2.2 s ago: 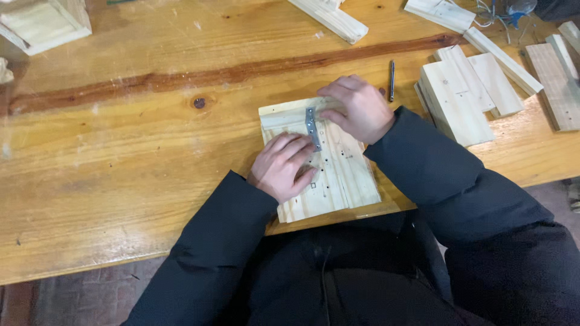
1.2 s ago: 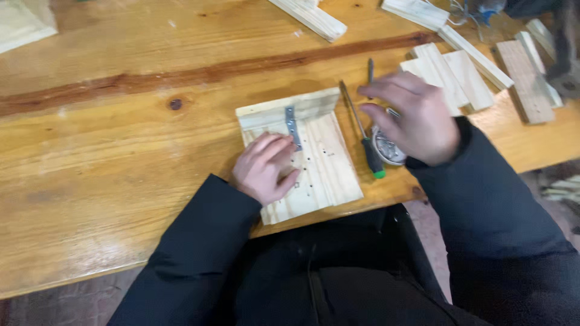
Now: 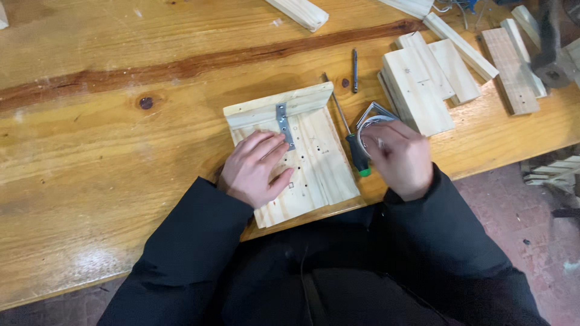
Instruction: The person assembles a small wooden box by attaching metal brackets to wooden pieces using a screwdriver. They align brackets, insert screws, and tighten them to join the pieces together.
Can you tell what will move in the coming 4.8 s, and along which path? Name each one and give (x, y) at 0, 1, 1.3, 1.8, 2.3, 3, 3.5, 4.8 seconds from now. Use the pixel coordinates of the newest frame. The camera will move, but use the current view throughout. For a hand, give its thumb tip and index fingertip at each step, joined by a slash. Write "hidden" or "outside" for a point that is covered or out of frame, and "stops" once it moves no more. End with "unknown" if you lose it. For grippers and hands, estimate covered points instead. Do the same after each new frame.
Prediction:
screwdriver with black and green handle: (351, 136) (351, 136) (351, 136) (351, 136) (351, 136) (351, 136) (384, 124) (321, 105)
left hand: (292, 169)/(288, 146) (290, 170)/(286, 143) (290, 168)/(285, 141) (290, 167)/(285, 142) (287, 166)/(284, 143) (286, 153)/(287, 141) (292, 140)/(292, 135) (293, 141)/(291, 139)
right hand: (364, 139)/(361, 135) (294, 141)/(293, 141) (293, 141)/(294, 138) (294, 140)/(287, 137) (294, 141)/(292, 136) (354, 160)/(370, 148) (405, 142)/(417, 123) (352, 96)/(360, 51)

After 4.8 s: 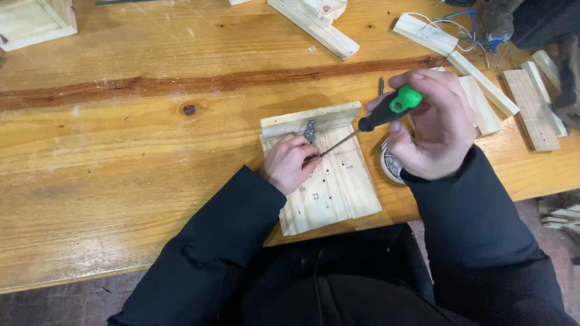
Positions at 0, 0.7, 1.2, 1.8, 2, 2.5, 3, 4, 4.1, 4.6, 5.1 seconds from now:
screwdriver with black and green handle: (367, 124) (366, 121) (370, 119) (355, 115) (354, 111) (349, 107) (347, 115) stops
right hand: (397, 118)/(410, 80) (394, 114)/(407, 75) (377, 112)/(425, 80) (371, 110)/(396, 77) (358, 104)/(391, 67) (352, 93)/(383, 58) (356, 109)/(378, 73) (350, 102)/(374, 66) (358, 108)/(366, 71) (344, 108)/(364, 70) (345, 107)/(371, 73)

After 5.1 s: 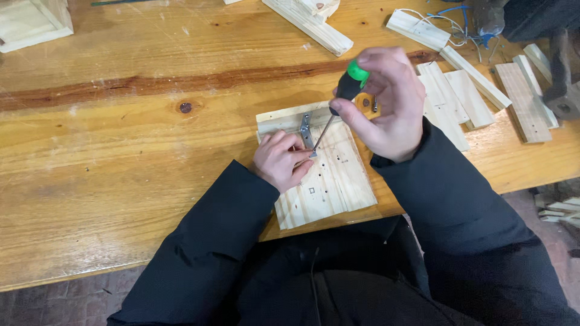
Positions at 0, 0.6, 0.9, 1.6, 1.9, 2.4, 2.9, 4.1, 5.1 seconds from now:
screwdriver with black and green handle: (336, 108) (337, 108) (336, 109) (333, 107) (330, 110) (334, 107) (327, 110) stops
left hand: (312, 161)/(312, 156) (308, 158)/(305, 154) (307, 156)/(304, 153) (307, 158)/(304, 154) (306, 157)/(303, 153) (307, 157)/(305, 154) (306, 157)/(303, 155) (305, 157)/(304, 155) (311, 200)/(302, 159)
right hand: (335, 100)/(359, 65) (341, 95)/(350, 61) (354, 90)/(355, 55) (335, 91)/(353, 60) (328, 94)/(348, 65) (349, 86)/(353, 57) (345, 96)/(343, 61) (341, 101)/(346, 66) (335, 97)/(355, 62)

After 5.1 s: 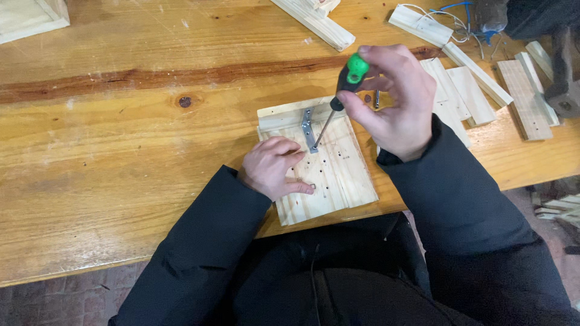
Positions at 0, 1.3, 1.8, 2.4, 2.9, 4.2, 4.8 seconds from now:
screwdriver with black and green handle: (337, 104) (415, 147) (399, 165) stops
small metal screw: hidden hidden hidden hidden (350, 135) (309, 125) (308, 128)
left hand: (313, 196)/(304, 155) (323, 165)/(314, 154) (322, 162)/(313, 157) (318, 162)/(310, 158) (327, 166)/(315, 140) (322, 164)/(314, 141) (322, 164)/(309, 136)
right hand: (340, 90)/(362, 54) (378, 178)/(396, 172) (406, 168)/(407, 165) (395, 165)/(394, 165) (352, 137)/(349, 134) (312, 125)/(314, 128) (334, 126)/(339, 128)

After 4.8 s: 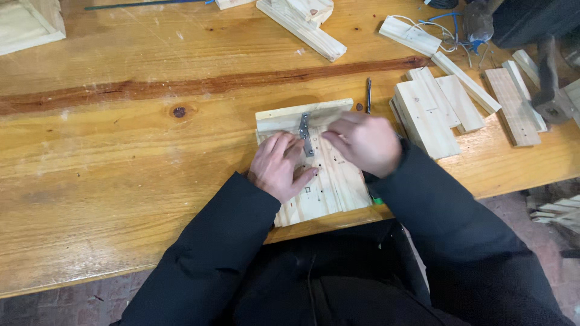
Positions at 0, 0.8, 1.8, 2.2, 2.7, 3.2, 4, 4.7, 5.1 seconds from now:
screwdriver with black and green handle: (373, 193) (386, 160) (373, 108) (346, 83) (331, 85) (326, 89) (326, 85) (327, 88) (330, 92)
right hand: (327, 134)/(332, 135) (391, 186)/(379, 179) (369, 95)/(395, 62) (351, 65)/(376, 24) (333, 66)/(358, 28) (323, 73)/(347, 36) (320, 78)/(344, 30) (334, 68)/(337, 33) (340, 80)/(343, 43)

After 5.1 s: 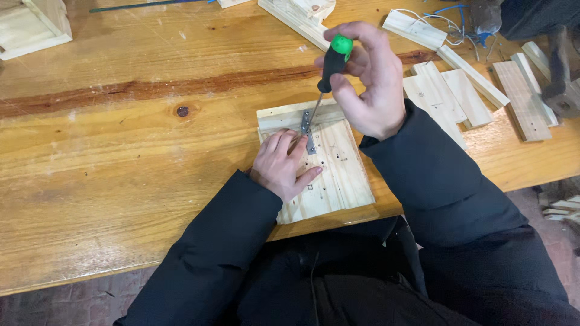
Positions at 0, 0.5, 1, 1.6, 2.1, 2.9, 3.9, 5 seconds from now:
screwdriver with black and green handle: (324, 86) (321, 84) (316, 85) (311, 87) (314, 88) (315, 90) (312, 89) (321, 91)
right hand: (340, 75)/(342, 38) (335, 72)/(340, 34) (319, 78)/(325, 38) (313, 77)/(323, 40) (307, 75)/(323, 40) (314, 74)/(329, 48) (308, 71)/(324, 42) (333, 79)/(340, 45)

